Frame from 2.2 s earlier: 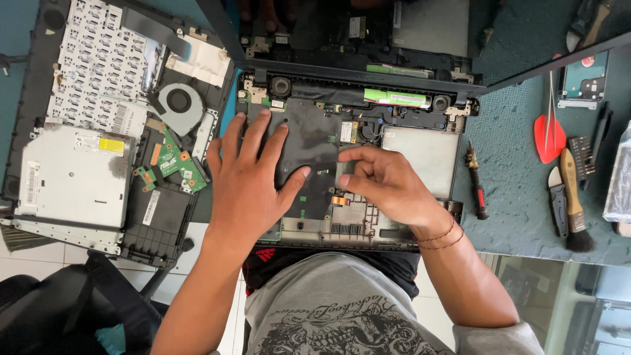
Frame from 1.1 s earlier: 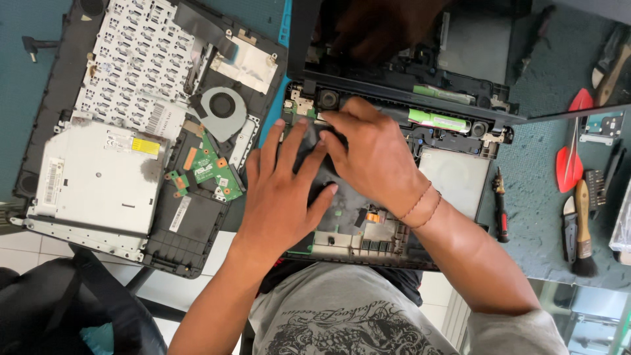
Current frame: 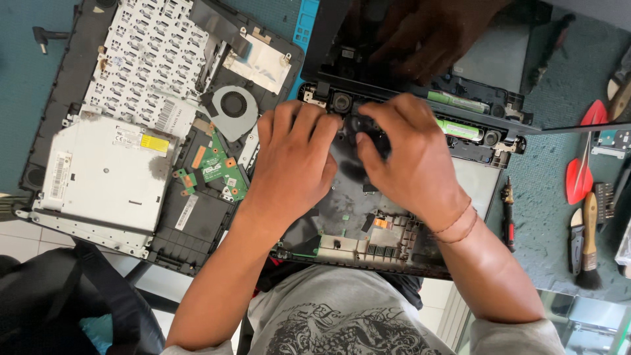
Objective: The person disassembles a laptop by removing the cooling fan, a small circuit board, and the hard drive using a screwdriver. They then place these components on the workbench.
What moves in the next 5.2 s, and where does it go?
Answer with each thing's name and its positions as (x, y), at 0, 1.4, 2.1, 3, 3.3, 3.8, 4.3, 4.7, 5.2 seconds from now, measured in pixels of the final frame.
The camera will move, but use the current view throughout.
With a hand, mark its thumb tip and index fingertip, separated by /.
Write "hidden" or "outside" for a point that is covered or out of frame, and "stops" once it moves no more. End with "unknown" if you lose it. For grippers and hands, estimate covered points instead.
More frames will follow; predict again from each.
black insulating sheet: (335, 192) (348, 192) (348, 185) (351, 190) (347, 202) (340, 207) (343, 204) stops
left hand: (319, 152)/(333, 128) (334, 167)/(330, 183) (333, 154)/(332, 168) (323, 157)/(326, 180) (323, 186)/(321, 201) (317, 181)/(335, 177) (354, 229)/(329, 198) (350, 218)/(329, 196) (348, 216)/(329, 195)
right hand: (365, 134)/(362, 110) (394, 147)/(393, 112) (391, 124)/(393, 133) (400, 130)/(392, 132) (398, 170)/(387, 160) (348, 238)/(349, 186) (346, 127)/(353, 144) (343, 124)/(342, 136) (344, 115)/(350, 119)

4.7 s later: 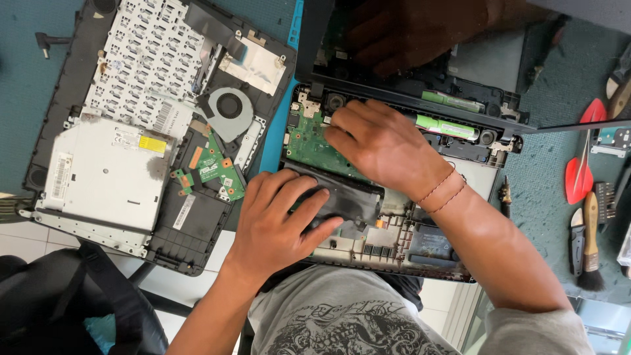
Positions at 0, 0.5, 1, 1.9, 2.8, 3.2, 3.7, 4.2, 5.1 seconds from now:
left hand: (344, 218)/(323, 196) (341, 215)/(323, 195) (336, 179)/(320, 186) (338, 175)/(324, 141) stops
right hand: (337, 125)/(336, 136) (338, 116)/(344, 120) (340, 113)/(345, 117) (336, 120)/(330, 114) (342, 124)/(336, 121) stops

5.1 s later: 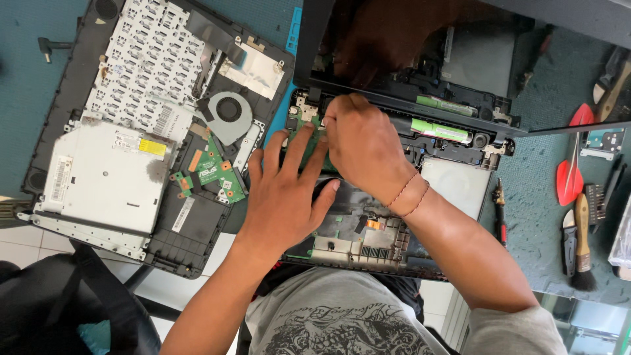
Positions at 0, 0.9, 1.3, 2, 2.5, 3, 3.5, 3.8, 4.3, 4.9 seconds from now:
left hand: (335, 181)/(323, 142) (334, 183)/(321, 144) (336, 183)/(321, 144) (340, 181)/(321, 150) (335, 192)/(321, 168) (335, 200)/(322, 174) (332, 206)/(311, 172) (329, 208)/(291, 167) (334, 211)/(317, 183) (334, 212)/(316, 181)
right hand: (335, 124)/(335, 125) (331, 129)/(336, 123) (332, 118)/(338, 118) (334, 138)/(336, 127) (338, 118)/(340, 117) (345, 111)/(348, 111) (345, 112)/(347, 112) (348, 108)/(349, 110) (391, 181)/(388, 185) (384, 191)/(377, 182)

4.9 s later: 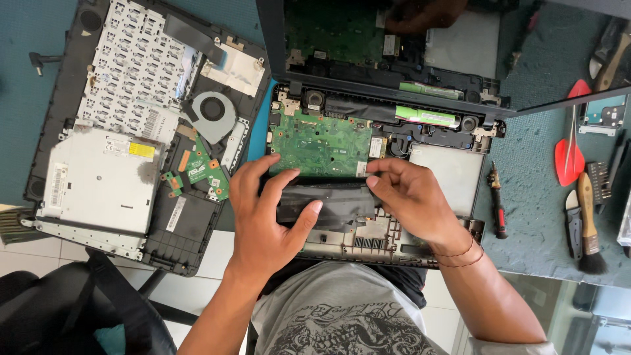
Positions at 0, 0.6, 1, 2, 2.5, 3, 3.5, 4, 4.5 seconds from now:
black insulating sheet: (327, 204) (313, 203) (321, 173) stops
red and black screwdriver: (497, 200) (497, 200) (497, 200) (497, 200) (508, 213) (461, 236) (441, 235) (444, 233) (438, 227)
left hand: (316, 203)/(297, 173) (325, 214)/(284, 156) (324, 191)/(280, 144) (426, 249)/(400, 245) (477, 248)/(488, 230) (445, 225)/(448, 198) (422, 223)/(415, 209) (430, 230)/(412, 217) (430, 226)/(415, 212)
right hand: (370, 181)/(364, 173) (386, 180)/(368, 170) (387, 212)/(376, 184) (467, 199)/(474, 206) (507, 216)/(519, 219) (455, 237)/(465, 233) (444, 238)/(452, 232) (447, 233)/(453, 227) (437, 231)/(444, 226)

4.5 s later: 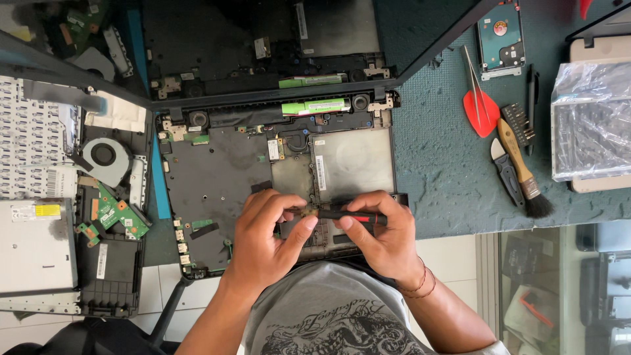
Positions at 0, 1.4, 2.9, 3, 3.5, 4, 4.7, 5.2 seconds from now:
red and black screwdriver: (341, 214) (358, 202) (373, 91) (387, 87) (414, 88) (439, 105) (399, 122) (400, 144)
left hand: (317, 217)/(305, 206) (303, 187)/(294, 184) (372, 203)/(343, 153) stops
right hand: (344, 218)/(351, 211) (359, 204)/(372, 201) (381, 95)/(387, 61) (390, 91)/(404, 60) (418, 97)/(433, 60) (430, 110)/(438, 83) (396, 123)/(383, 113) (401, 118)/(402, 111)

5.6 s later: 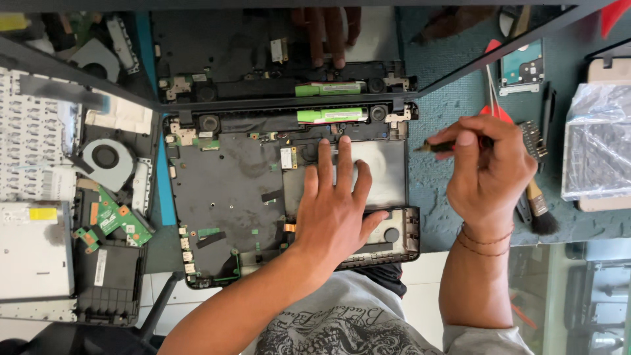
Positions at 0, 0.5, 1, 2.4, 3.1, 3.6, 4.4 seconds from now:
red and black screwdriver: (449, 146) (459, 139) (460, 136) (456, 116) (467, 109) (466, 110) (454, 116)
right hand: (472, 127)/(467, 123) (444, 132)/(472, 117) (447, 133)/(494, 109) (444, 117)/(493, 99) (473, 102)/(519, 79) (467, 102)/(514, 83) (447, 113)/(495, 98)

